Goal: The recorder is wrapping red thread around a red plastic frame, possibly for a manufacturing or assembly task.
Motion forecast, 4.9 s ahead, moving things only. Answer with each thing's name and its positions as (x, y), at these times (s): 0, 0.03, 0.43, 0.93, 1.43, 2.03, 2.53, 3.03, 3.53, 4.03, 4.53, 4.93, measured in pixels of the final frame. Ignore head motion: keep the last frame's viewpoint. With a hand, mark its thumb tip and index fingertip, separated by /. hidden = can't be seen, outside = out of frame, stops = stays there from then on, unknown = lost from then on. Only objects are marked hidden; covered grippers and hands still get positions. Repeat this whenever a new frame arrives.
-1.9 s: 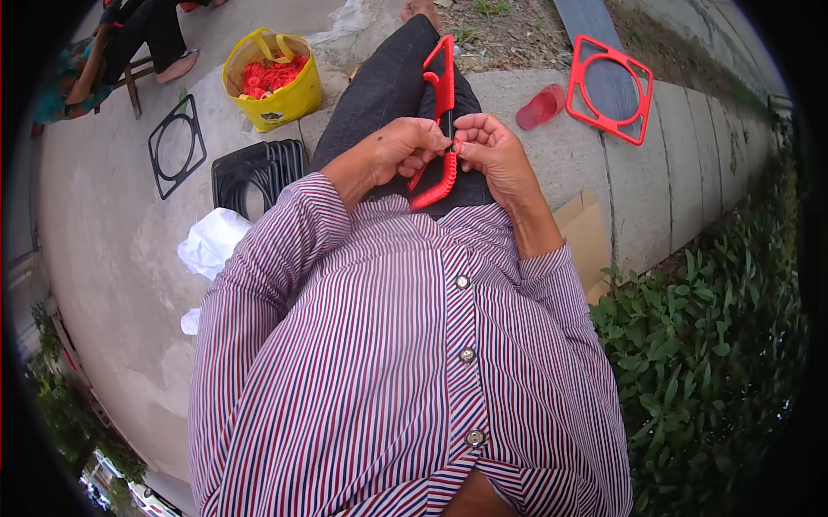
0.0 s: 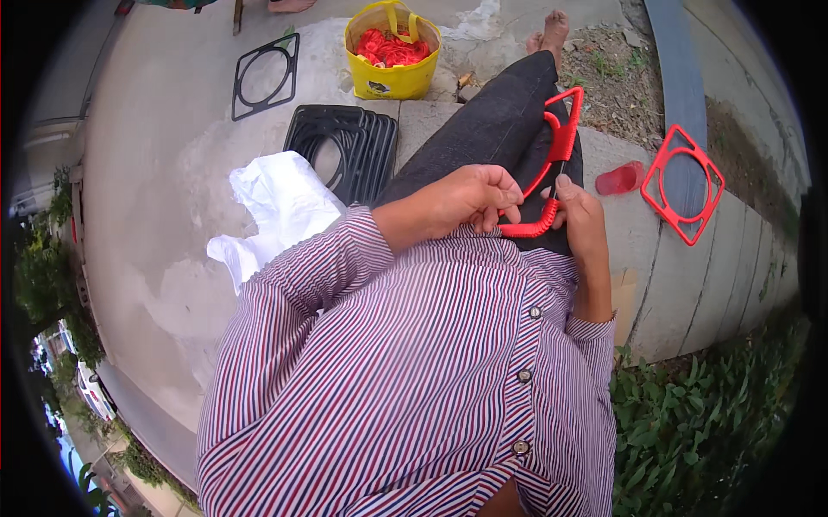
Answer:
yellow bag of red thread: (392, 54) (392, 54) (392, 54) (396, 52) (399, 44) (437, 92) (391, 151) (399, 145) stops
bundle of red thread: hidden hidden hidden hidden hidden hidden hidden hidden (394, 125) (350, 118) (287, 146) (253, 161)
left hand: (511, 192)/(515, 196) (504, 188)/(510, 194) (380, 109)/(383, 109) (404, 88)/(403, 80) (390, 30)/(386, 31) (381, 142)/(382, 144) (329, 195)/(334, 189) (405, 134)/(403, 126) (395, 137)/(396, 118) (349, 122)/(347, 100) (263, 144)/(300, 113) (232, 187)/(272, 132)
right hand: (570, 187)/(559, 205) (555, 185)/(550, 208) (550, 214)/(556, 232) (544, 214)/(552, 231) (541, 214)/(556, 233) (545, 214)/(560, 232) (552, 216)/(554, 232) (555, 218)/(556, 233) (548, 218)/(556, 237) (574, 213)/(564, 228) (604, 209)/(589, 218) (626, 200)/(614, 206)

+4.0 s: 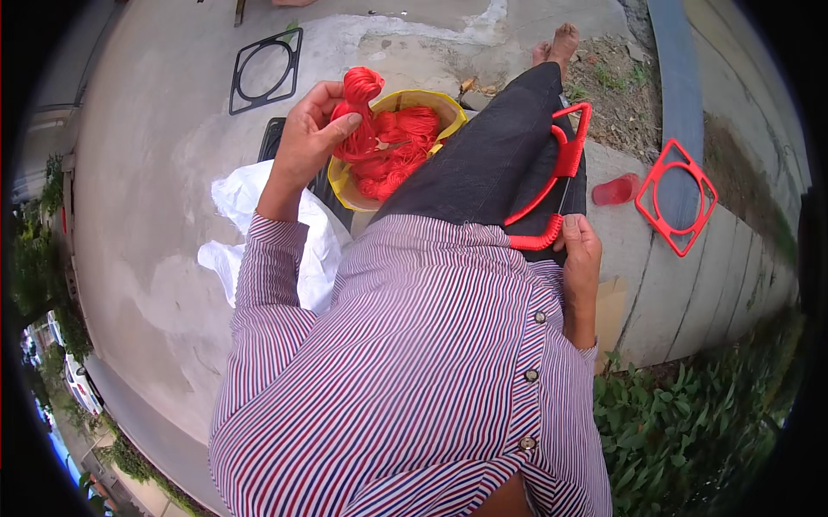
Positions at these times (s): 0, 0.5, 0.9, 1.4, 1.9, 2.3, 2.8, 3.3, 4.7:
red thread-wrapped plastic frame: (563, 177) (564, 172) (564, 172) (564, 172) (564, 172) (564, 172) (562, 178) (554, 174) (542, 168)
bundle of red thread: (358, 111) (299, 133) (276, 141) (476, 182) (686, 262) (675, 270) (625, 254) (589, 249) (556, 233)
left hand: (358, 114)/(356, 92) (276, 128)/(314, 100) (253, 166)/(297, 113) (467, 197)/(466, 166) (408, 153)/(403, 129) (579, 273)/(591, 261) (548, 221)/(544, 221) (536, 216)/(531, 217) (521, 201)/(524, 197)
right hand: (570, 215)/(559, 229) (598, 213)/(583, 221) (619, 204)/(608, 210) (483, 198)/(485, 152) (726, 255)/(709, 214) (697, 262)/(693, 238) (624, 241)/(623, 225) (578, 243)/(588, 231) (542, 221)/(548, 203)

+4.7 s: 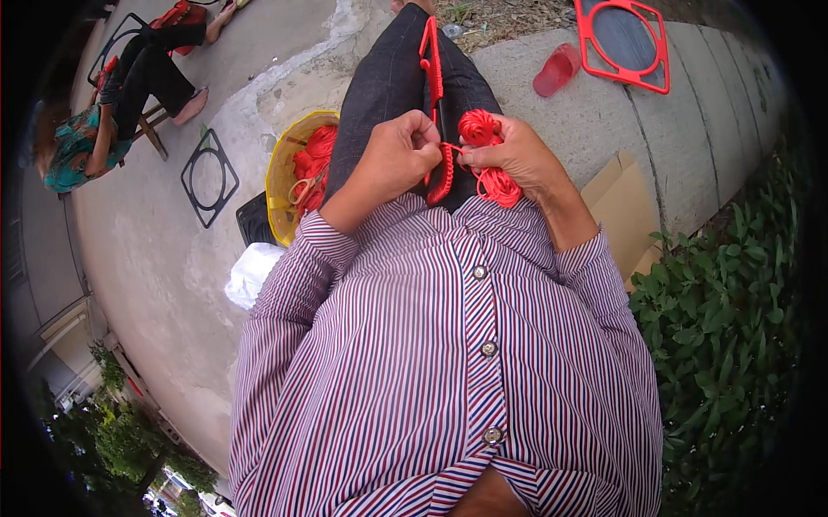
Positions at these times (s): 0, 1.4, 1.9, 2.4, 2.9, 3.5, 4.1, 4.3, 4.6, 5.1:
left hand: (433, 151)/(433, 146) (437, 138)/(442, 132) (431, 139)/(433, 135) (444, 148)/(458, 153) (446, 157)/(455, 159) (454, 148)/(457, 157) (448, 159)/(463, 157) stops
right hand: (464, 156)/(462, 135) (460, 145)/(457, 120) (468, 140)/(471, 119) (475, 161)/(483, 147) (480, 156)/(489, 143) (475, 158)/(480, 137) stops

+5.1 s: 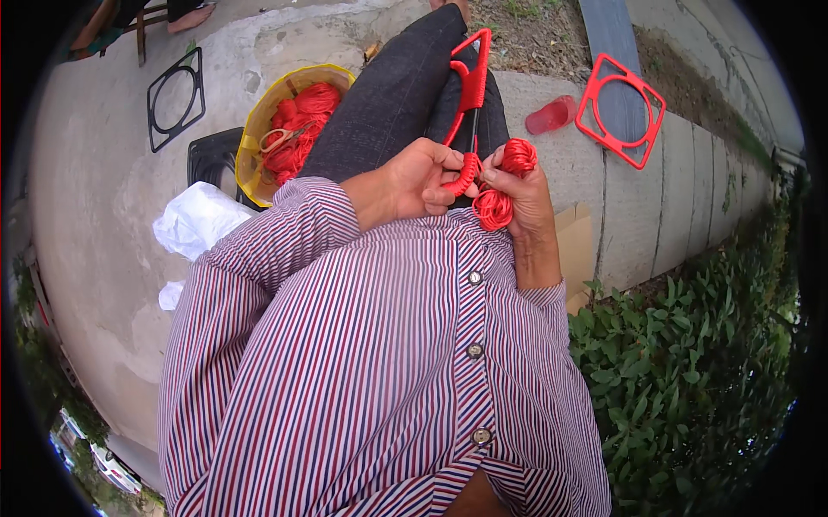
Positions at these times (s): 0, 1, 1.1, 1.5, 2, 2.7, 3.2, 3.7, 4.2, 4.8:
bundle of red thread: (505, 185) (501, 186) (497, 186) (535, 175) (597, 186) (431, 104) (434, 117) (443, 121) (479, 145) (491, 141)
left hand: (456, 162)/(473, 168) (469, 122)/(467, 158) (480, 125)/(466, 157) (464, 144)/(467, 157) (466, 146)/(463, 158) (436, 102)/(448, 114) (450, 138)/(454, 134) (444, 149)/(435, 164) (462, 141)/(475, 137) (461, 149)/(468, 144)
right hand: (488, 170)/(497, 157) (483, 174)/(491, 160) (479, 174)/(488, 161) (536, 157)/(535, 152) (621, 178)/(614, 167) (490, 136)/(487, 117) (469, 153)/(468, 135) (470, 158)/(473, 141) (470, 152)/(477, 141) (502, 150)/(507, 138)

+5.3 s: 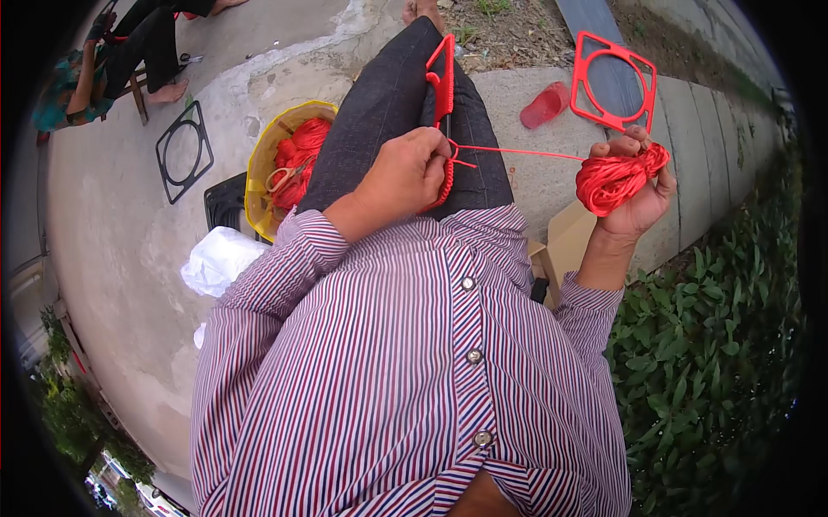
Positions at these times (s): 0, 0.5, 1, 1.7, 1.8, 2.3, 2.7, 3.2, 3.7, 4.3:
bundle of red thread: (620, 177) (506, 198) (500, 205) (656, 197) (717, 200) (451, 169) (428, 148) (671, 165) (535, 154) (541, 181)
left hand: (440, 158)/(442, 153) (436, 160)/(440, 157) (450, 149)/(444, 130) (477, 185)/(487, 168) (484, 169)/(489, 163) (419, 129)/(424, 138) (414, 110)/(413, 120) (447, 129)/(436, 136) (435, 136)/(441, 146) (450, 154)/(452, 138)
right hand: (663, 165)/(645, 146) (473, 177)/(479, 165) (478, 184)/(484, 171) (669, 162)/(658, 140) (748, 191)/(740, 165) (465, 171)/(455, 144) (449, 157)/(452, 133) (678, 151)/(668, 135) (519, 146)/(516, 139) (551, 158)/(520, 153)

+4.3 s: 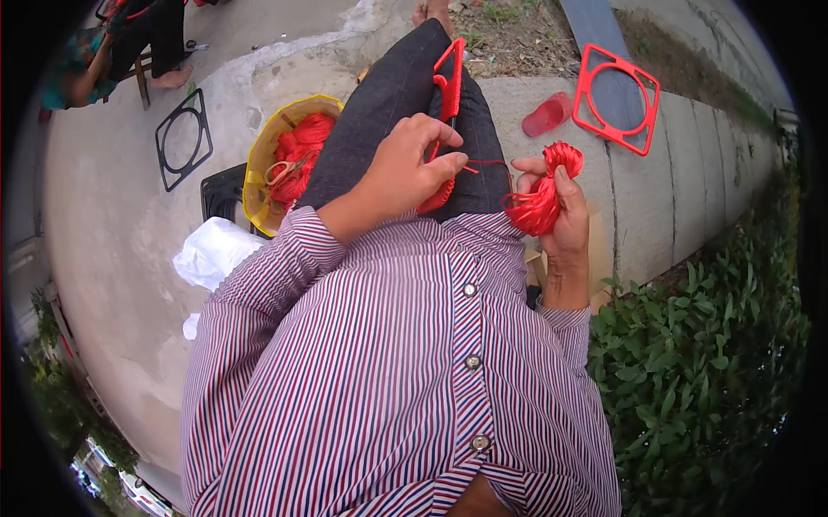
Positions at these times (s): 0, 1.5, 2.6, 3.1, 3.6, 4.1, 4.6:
red thread-wrapped plastic frame: (450, 118) (462, 134) (457, 128) (458, 121) (454, 125) (455, 127) (465, 104)
bundle of red thread: (545, 190) (546, 198) (455, 173) (567, 152) (483, 181) (541, 183) (443, 120)
left hand: (457, 158)/(459, 142) (451, 174)/(460, 142) (440, 145)/(434, 154) (460, 127)/(458, 143) (442, 149)/(451, 161) (449, 149)/(452, 152) (449, 120)/(460, 91)
right hand: (556, 168)/(526, 161) (544, 187)/(533, 174) (466, 181)/(464, 162) (588, 172)/(582, 146) (493, 164)/(482, 159) (545, 169)/(530, 163) (529, 155)/(492, 148)

